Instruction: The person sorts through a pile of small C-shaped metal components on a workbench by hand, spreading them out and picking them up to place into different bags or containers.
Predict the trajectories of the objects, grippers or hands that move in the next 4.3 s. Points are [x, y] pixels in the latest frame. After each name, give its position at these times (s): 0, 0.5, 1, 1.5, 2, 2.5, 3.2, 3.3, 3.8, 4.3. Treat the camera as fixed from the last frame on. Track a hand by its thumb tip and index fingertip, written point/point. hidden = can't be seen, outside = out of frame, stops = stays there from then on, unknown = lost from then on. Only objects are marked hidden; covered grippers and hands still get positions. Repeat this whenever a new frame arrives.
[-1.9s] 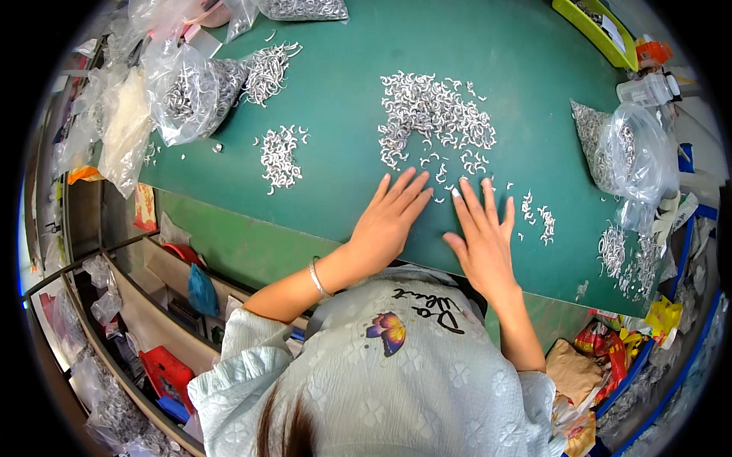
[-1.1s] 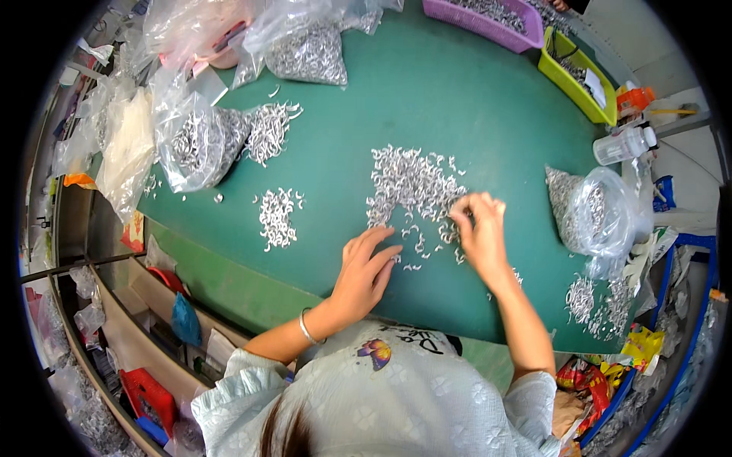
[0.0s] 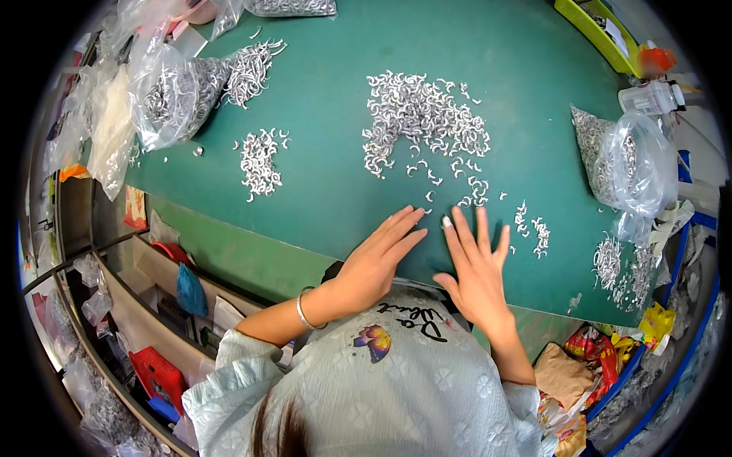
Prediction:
small C-shaped metal piece: hidden [404, 225] [402, 234] [339, 194] stops
left hand: [395, 255]/[423, 227] [392, 240]/[402, 214] [399, 241]/[400, 226] [391, 217]/[406, 194] [422, 245]/[446, 213] [440, 224]/[473, 188] [421, 232]/[462, 198] [430, 219]/[472, 186] [434, 237]/[473, 213] [414, 264]/[440, 246]
right hand: [437, 276]/[450, 222] [418, 275]/[426, 217] [411, 288]/[420, 234] [421, 282]/[438, 222] [450, 268]/[468, 219] [481, 246]/[504, 200] [497, 246]/[523, 207] [473, 252]/[489, 205] [499, 244]/[525, 210] [461, 281]/[487, 231]

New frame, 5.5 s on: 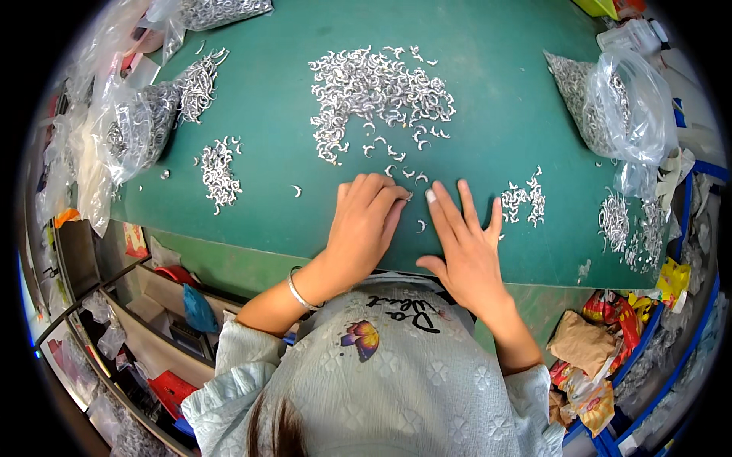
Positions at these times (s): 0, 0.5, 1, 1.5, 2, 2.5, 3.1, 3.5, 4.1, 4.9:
small bunch of C-shaped metal pieces: hidden [409, 233] [405, 236] [401, 239] [414, 233] [282, 188] [274, 190] stops
left hand: [398, 208]/[406, 193] [403, 252]/[409, 236] [409, 257]/[417, 235] [383, 214]/[398, 178] [413, 261]/[421, 237] [285, 200]/[291, 189] [376, 209]/[379, 179] [379, 213]/[393, 185] [386, 224]/[405, 195] [393, 233]/[400, 216]
right hand: [418, 262]/[430, 200] [427, 278]/[424, 223] [434, 284]/[430, 228] [453, 258]/[461, 200] [422, 237]/[418, 176] [470, 231]/[493, 171] [410, 225]/[413, 161] [442, 238]/[446, 181] [419, 287]/[420, 230] [427, 243]/[429, 188]

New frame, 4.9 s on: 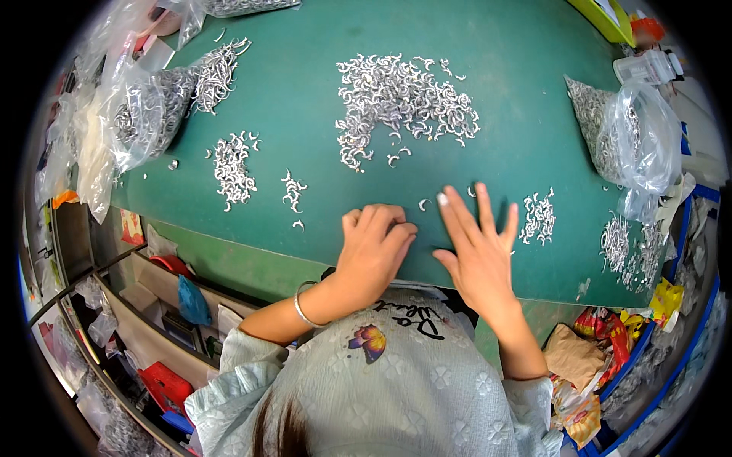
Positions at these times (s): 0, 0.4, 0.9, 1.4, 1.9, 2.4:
left hand: [406, 242]/[416, 226] [386, 245]/[405, 222] [355, 221]/[355, 206] [341, 210]/[346, 192] [394, 250]/[407, 229] [378, 246]/[393, 222]
right hand: [438, 253]/[445, 200] [486, 223]/[507, 179] [427, 253]/[424, 194] [417, 261]/[425, 195] [439, 266]/[442, 208] [474, 210]/[494, 165]

